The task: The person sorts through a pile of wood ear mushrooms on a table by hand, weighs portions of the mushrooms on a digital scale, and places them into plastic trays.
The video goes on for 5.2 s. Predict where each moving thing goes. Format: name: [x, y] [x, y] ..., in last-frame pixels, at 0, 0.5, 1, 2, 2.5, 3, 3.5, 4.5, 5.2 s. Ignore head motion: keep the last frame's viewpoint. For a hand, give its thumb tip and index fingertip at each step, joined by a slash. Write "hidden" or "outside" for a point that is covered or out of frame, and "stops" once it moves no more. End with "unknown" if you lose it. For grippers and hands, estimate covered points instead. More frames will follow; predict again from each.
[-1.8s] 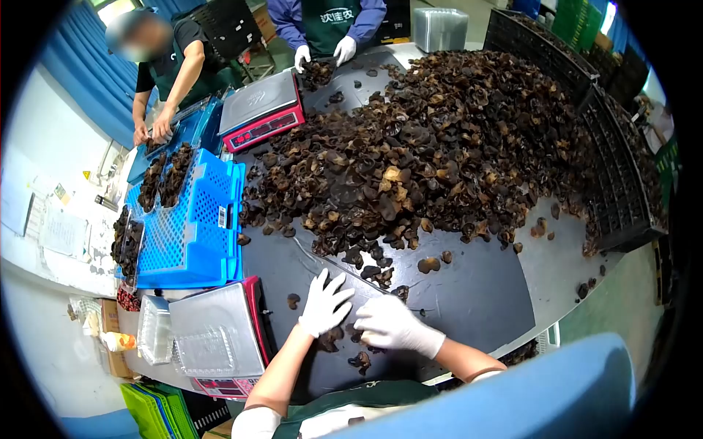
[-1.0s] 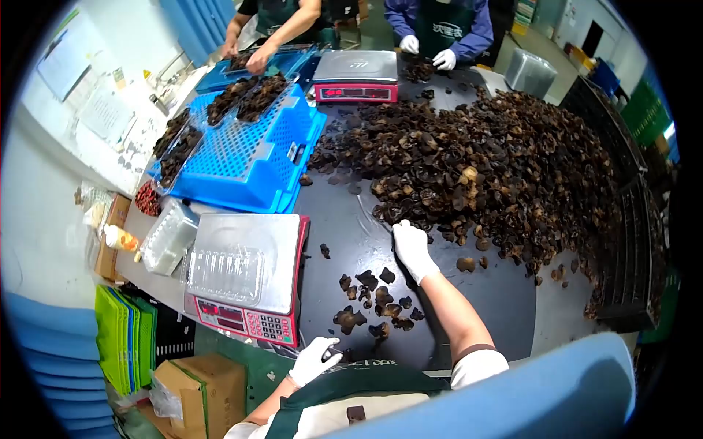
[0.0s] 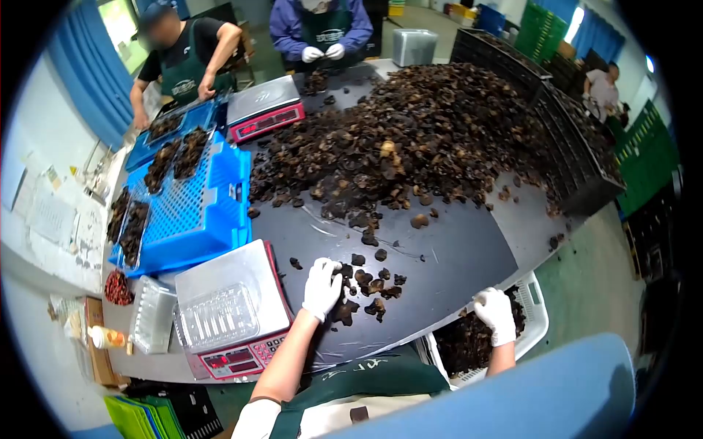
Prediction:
handful of wood ear mushrooms: [365, 289] [365, 289] [365, 289] [365, 289] [349, 282] [354, 287] [343, 292] hidden [380, 281]
left hand: [340, 278]/[338, 267] [337, 264]/[335, 260] [338, 299]/[341, 297] [350, 338]/[345, 313] [353, 299]/[355, 288] [317, 283]/[313, 280] [348, 299]/[340, 286] [311, 267]/[305, 258] [375, 281]/[373, 270]
right hand: [476, 301]/[477, 301] [356, 261]/[353, 258] [383, 280]/[377, 275] [502, 318]/[512, 314] [369, 298]/[367, 286] [396, 288]/[398, 272] [361, 299]/[355, 288] [364, 229]/[362, 226] [397, 263]/[391, 268]

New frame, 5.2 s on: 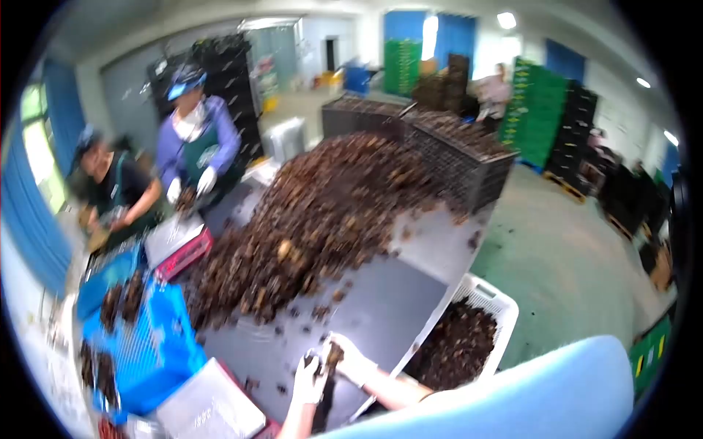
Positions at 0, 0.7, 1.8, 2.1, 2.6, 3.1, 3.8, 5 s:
clear plastic tray: [207, 418] [207, 418] [207, 418] [207, 418] [201, 433] [204, 425] stops
handful of wood ear mushrooms: [326, 358] [194, 425] [205, 424] stops
left hand: [316, 358]/[311, 350] outside/[170, 435] [203, 431]/[190, 420] [222, 437]/[208, 428] outside outside/[167, 433] [283, 382]/[261, 369] [299, 317]/[295, 307]
right hand: [331, 338]/[328, 343] [177, 409]/[181, 413] [260, 401]/[254, 396] [246, 417]/[239, 419] [398, 330]/[386, 340] [280, 406]/[272, 404] [308, 323]/[306, 326] [328, 286]/[325, 275]

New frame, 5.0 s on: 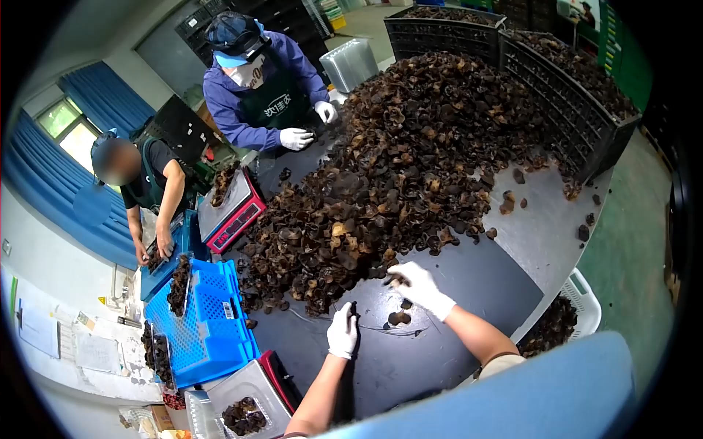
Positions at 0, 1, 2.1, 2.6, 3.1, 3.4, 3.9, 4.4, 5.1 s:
handful of wood ear mushrooms: [398, 307] [462, 316] [223, 429] [220, 428] [225, 426] [225, 423] [221, 419] [221, 419] hidden
left hand: [354, 317]/[351, 306] [409, 316]/[407, 308] [216, 429]/[211, 424] [210, 429]/[204, 420] [224, 427]/[211, 413] [236, 429]/[219, 413] [246, 429]/[228, 411] [218, 432]/[204, 422] [222, 429]/[208, 418]
right hand: [394, 285]/[391, 269] [468, 299]/[457, 300] [228, 427]/[218, 419] [241, 427]/[218, 407] [237, 425]/[219, 409] [236, 434]/[219, 411] [262, 321]/[262, 303] [277, 323]/[275, 321] [238, 418]/[229, 409]

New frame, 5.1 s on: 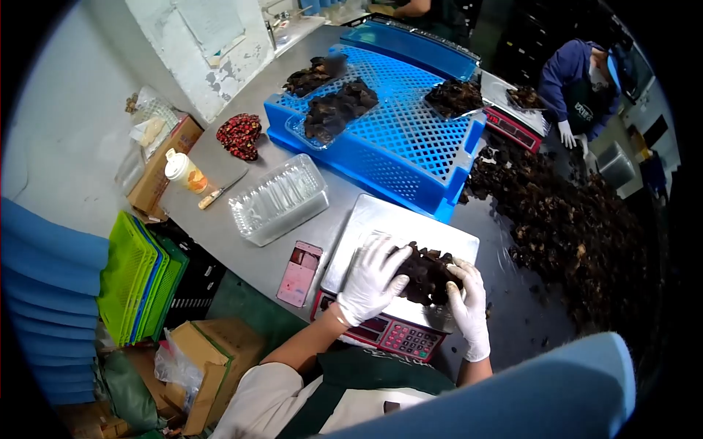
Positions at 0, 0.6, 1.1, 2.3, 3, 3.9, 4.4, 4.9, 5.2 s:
left hand: [402, 276]/[406, 248] [301, 244]/[299, 221] [342, 255]/[346, 244] [338, 260]/[338, 243] [349, 279]/[354, 259] [278, 277]/[273, 264] [287, 287]/[283, 268] [294, 305]/[282, 265] [293, 306]/[281, 264]
right hand: [448, 286]/[451, 268] [474, 284]/[480, 274] [473, 291]/[475, 282] [473, 262]/[476, 252] [402, 195]/[411, 202] [439, 272]/[439, 268] [456, 272]/[455, 263] [464, 269]/[464, 262] [465, 270]/[464, 262]

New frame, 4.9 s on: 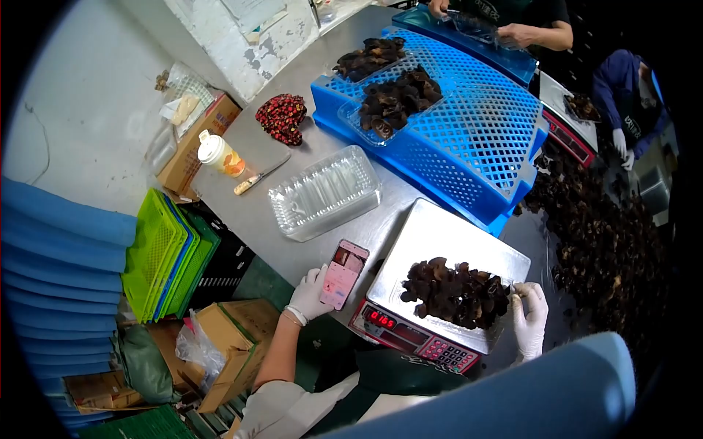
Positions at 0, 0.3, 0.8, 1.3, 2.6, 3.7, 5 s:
clear plastic tray: [456, 294] [456, 294] [456, 294] [456, 294] [456, 291] [489, 127] [504, 97]
left hand: [332, 307]/[323, 264] [331, 309]/[322, 264] [331, 309]/[323, 264] [333, 309]/[322, 264] [399, 283]/[399, 262] [457, 155]/[442, 132] [331, 206]/[326, 199]
right hand: [516, 297]/[518, 290] [516, 298]/[518, 290] [515, 299]/[517, 290] [515, 299]/[516, 290] [502, 340]/[514, 320] [544, 216]/[540, 205] [540, 343]/[541, 335]

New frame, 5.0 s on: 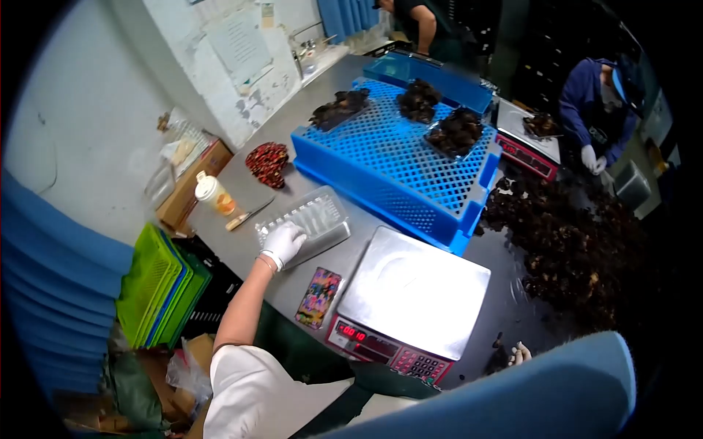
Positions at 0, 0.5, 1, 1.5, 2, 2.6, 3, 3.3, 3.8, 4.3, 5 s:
clear plastic tray: [304, 223] [301, 225] [303, 225] [360, 225] [430, 301] [416, 295] stops
small bunch of wood ear mushrooms: hidden hidden hidden hidden [544, 369] [542, 349] [538, 356] [522, 339] [488, 388] [457, 387] [410, 300]
left hand: [306, 235]/[302, 230] [298, 244]/[295, 245] [298, 248]/[296, 248] [336, 265]/[334, 264] [480, 341]/[489, 326] [529, 359]/[539, 342] [539, 347]/[543, 340] [528, 341]/[529, 338] [494, 371]/[499, 378] [464, 369]/[475, 375] [415, 302]/[418, 289]
right hand: [518, 349]/[518, 342] [510, 357]/[510, 350] [498, 374]/[500, 367] [530, 385]/[535, 378] [553, 362]/[559, 354] [557, 341]/[559, 333] [553, 344]/[554, 337] [545, 371]/[546, 369] [526, 384]/[530, 369] [498, 369]/[497, 359] [511, 354]/[533, 349]

